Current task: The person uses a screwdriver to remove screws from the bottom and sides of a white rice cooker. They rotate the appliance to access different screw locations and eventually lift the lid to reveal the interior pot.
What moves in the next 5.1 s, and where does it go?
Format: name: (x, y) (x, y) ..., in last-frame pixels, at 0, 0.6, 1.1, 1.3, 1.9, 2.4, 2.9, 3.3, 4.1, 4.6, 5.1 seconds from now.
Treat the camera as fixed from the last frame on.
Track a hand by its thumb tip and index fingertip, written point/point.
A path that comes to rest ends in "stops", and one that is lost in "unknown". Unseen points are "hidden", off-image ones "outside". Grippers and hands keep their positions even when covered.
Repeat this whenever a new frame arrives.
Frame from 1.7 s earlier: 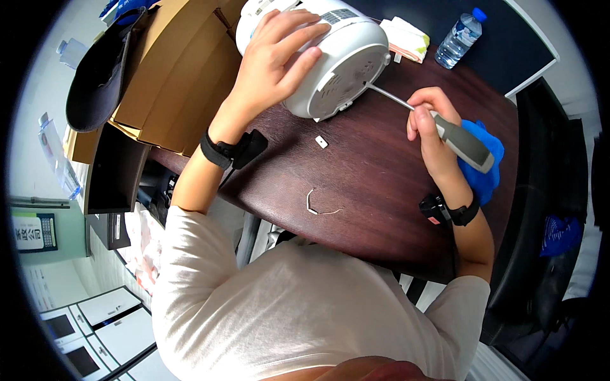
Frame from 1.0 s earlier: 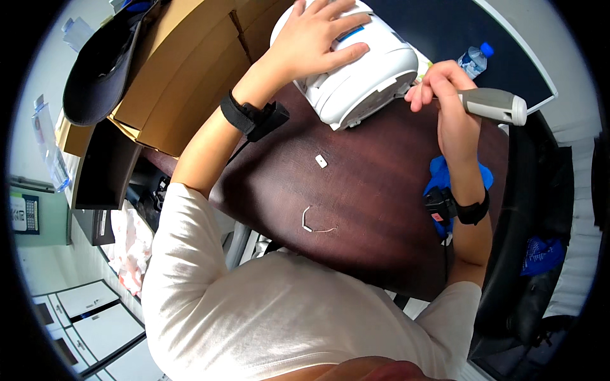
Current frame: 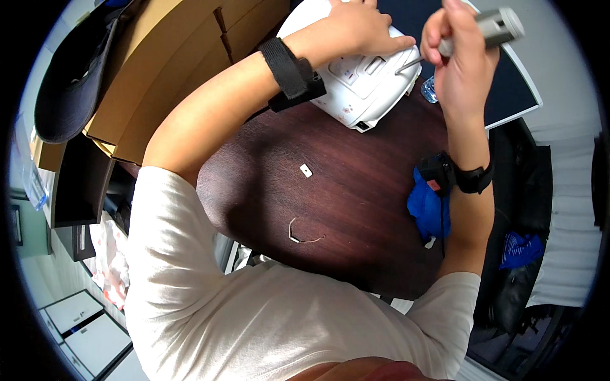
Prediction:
white rice cooker: (353, 65) (352, 64) (353, 66) (353, 66) (357, 64) (361, 59) stops
gray-handled screwdriver: (457, 43) (409, 31) (413, 29) (409, 28) (405, 25) (455, 32) (473, 84) (473, 74) (457, 48) (438, 39) (472, 81)
left hand: (408, 41)/(384, 17) (376, 43)/(372, 8) (377, 39)/(373, 7) (379, 37)/(374, 7) (384, 31)/(376, 9) (392, 24)/(378, 7) (392, 21)/(380, 8) (394, 20)/(381, 6) (394, 18)/(381, 7) (391, 18)/(377, 5) (385, 22)/(375, 6)
right hand: (455, 1)/(447, 28) outside outside outside outside outside/(457, 14) (484, 71)/(479, 84) (483, 64)/(478, 75) (468, 23)/(466, 43) (454, 1)/(455, 21) (479, 73)/(478, 75)

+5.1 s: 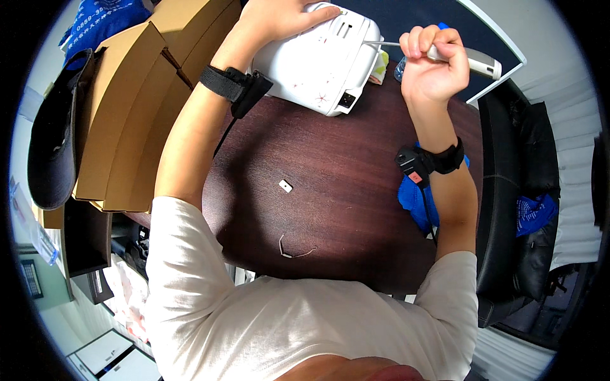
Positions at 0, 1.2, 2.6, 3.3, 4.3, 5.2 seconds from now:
white rice cooker: (316, 55) (315, 58) (294, 79) (287, 84) (338, 92) (350, 110)
gray-handled screwdriver: (435, 52) (355, 16) (371, 97) (390, 136) (384, 173) (382, 183)
left hand: (331, 14)/(320, 0) (329, 17)/outside (281, 47)/(233, 16) (223, 44)/(233, 40) (338, 28)/(347, 3) (365, 57)/(392, 42)
right hand: (441, 41)/(440, 44) outside (340, 102)/(354, 103) (367, 122)/(372, 124) (371, 148)/(383, 135) (413, 135)/(413, 124)

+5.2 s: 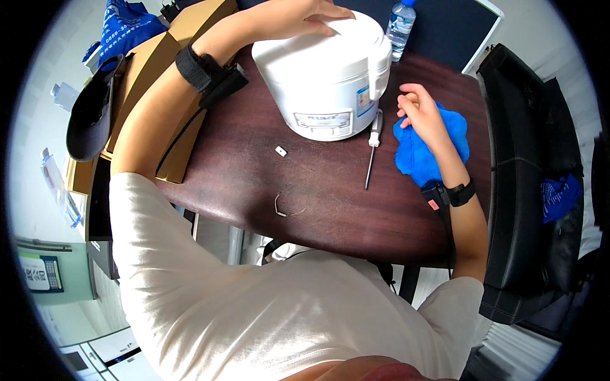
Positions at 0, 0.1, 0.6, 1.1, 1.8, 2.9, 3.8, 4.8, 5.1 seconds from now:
white rice cooker: (324, 76) (324, 77) (328, 85) (322, 81) (326, 80) (314, 82) (314, 91) stops
left hand: (326, 31)/(348, 16) (325, 35)/(349, 21) (381, 65)/(338, 54) (356, 35)/(323, 43) (344, 19)/(315, 39) outside (318, 141)/(306, 121) (332, 167)/(329, 147) (329, 162)/(318, 130)
right hand: (396, 97)/(397, 89) (393, 90)/(393, 83) (389, 96)/(387, 81) (386, 102)/(384, 85) (395, 104)/(388, 86) (420, 40)/(428, 23) (471, 42)/(455, 27) (411, 149)/(432, 118) (441, 145)/(443, 119)

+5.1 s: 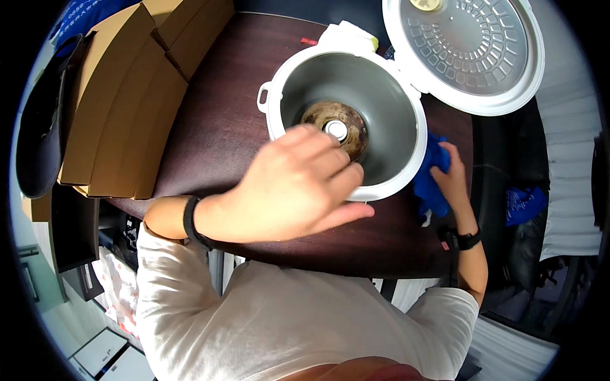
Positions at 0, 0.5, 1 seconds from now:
blue cloth: (434, 176) (399, 129) (403, 166)
left hand: (352, 208)/(342, 171) (322, 173)/(288, 151) (319, 163)/(290, 153)
right hand: (435, 167)/(441, 142) (423, 140)/(415, 82) (440, 180)/(439, 138)

